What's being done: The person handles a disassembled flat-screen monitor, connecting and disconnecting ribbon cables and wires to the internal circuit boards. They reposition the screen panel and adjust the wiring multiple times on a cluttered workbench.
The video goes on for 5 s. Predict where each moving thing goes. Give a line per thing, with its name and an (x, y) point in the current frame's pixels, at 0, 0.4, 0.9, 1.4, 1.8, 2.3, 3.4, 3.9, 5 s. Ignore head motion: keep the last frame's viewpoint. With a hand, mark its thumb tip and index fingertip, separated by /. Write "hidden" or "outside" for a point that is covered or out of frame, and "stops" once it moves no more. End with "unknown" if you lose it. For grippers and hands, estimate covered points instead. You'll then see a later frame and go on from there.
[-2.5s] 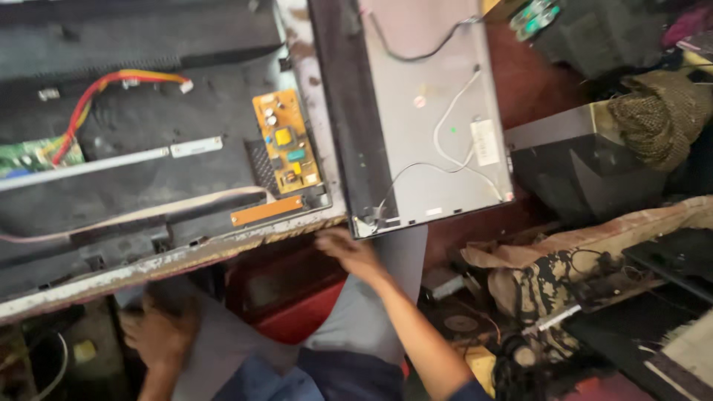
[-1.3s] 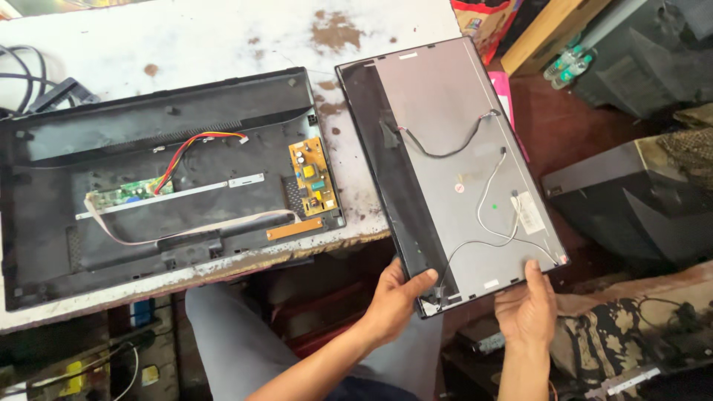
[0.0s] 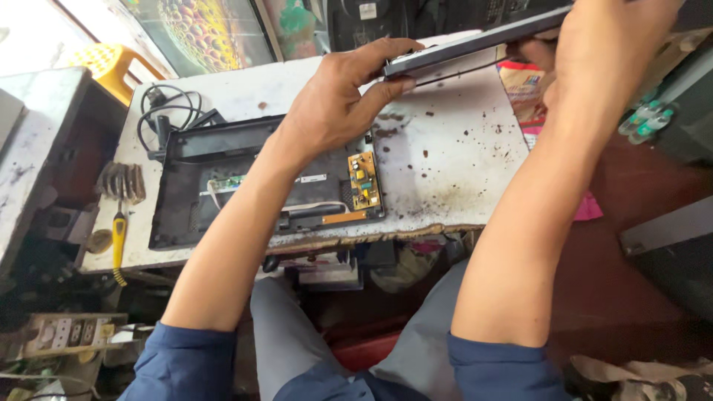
flat LCD screen panel with silver back and attached wires: (479, 45) (462, 16) outside (560, 124) (580, 211) (580, 264) (249, 377) (254, 368) (265, 346)
left hand: (409, 87)/(418, 47) (399, 23)/(398, 2) outside (547, 212)/(561, 180) (519, 314)/(502, 263) (534, 238)/(532, 232) outside/(178, 399) outside/(177, 376) (197, 400)/(198, 395)
right hand: outside outside (625, 31)/(617, 30) (628, 207)/(603, 160) (632, 322)/(620, 288) outside/(658, 386) (404, 377)/(373, 356) (399, 349)/(376, 334) (404, 218)/(405, 218)

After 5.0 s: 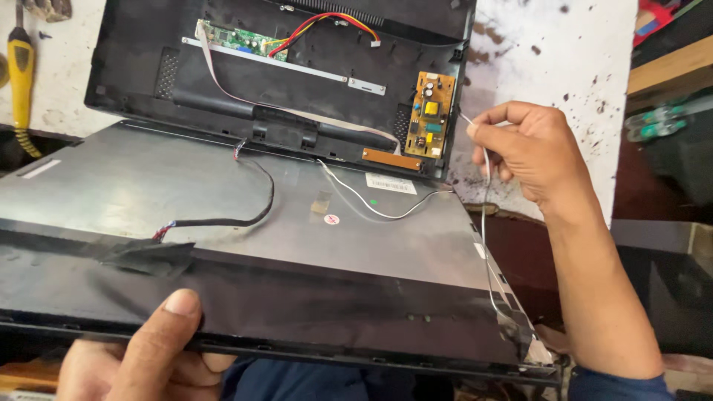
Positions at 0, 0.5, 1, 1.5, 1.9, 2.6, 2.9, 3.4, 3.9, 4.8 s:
flat LCD screen panel with silver back and attached wires: (262, 239) (266, 208) (260, 242) (234, 329) (310, 267) (554, 242) (561, 196) (588, 170) (608, 173) (608, 173)
left hand: (179, 303)/(171, 285) (177, 216)/(214, 231) (182, 321)/(194, 272) outside outside/(286, 394) (523, 212)/(535, 192) (521, 178)/(523, 144) (560, 138)/(562, 94) (541, 104)/(533, 102) (544, 103)/(543, 85)
right hand: (471, 131)/(468, 130) (485, 107)/(482, 99) (484, 172)/(475, 152) (474, 263)/(476, 245) (575, 304)/(588, 289) (636, 368)/(657, 375) (631, 331)/(653, 337) (622, 301)/(651, 310) (607, 153)/(622, 134) (581, 109)/(585, 98)

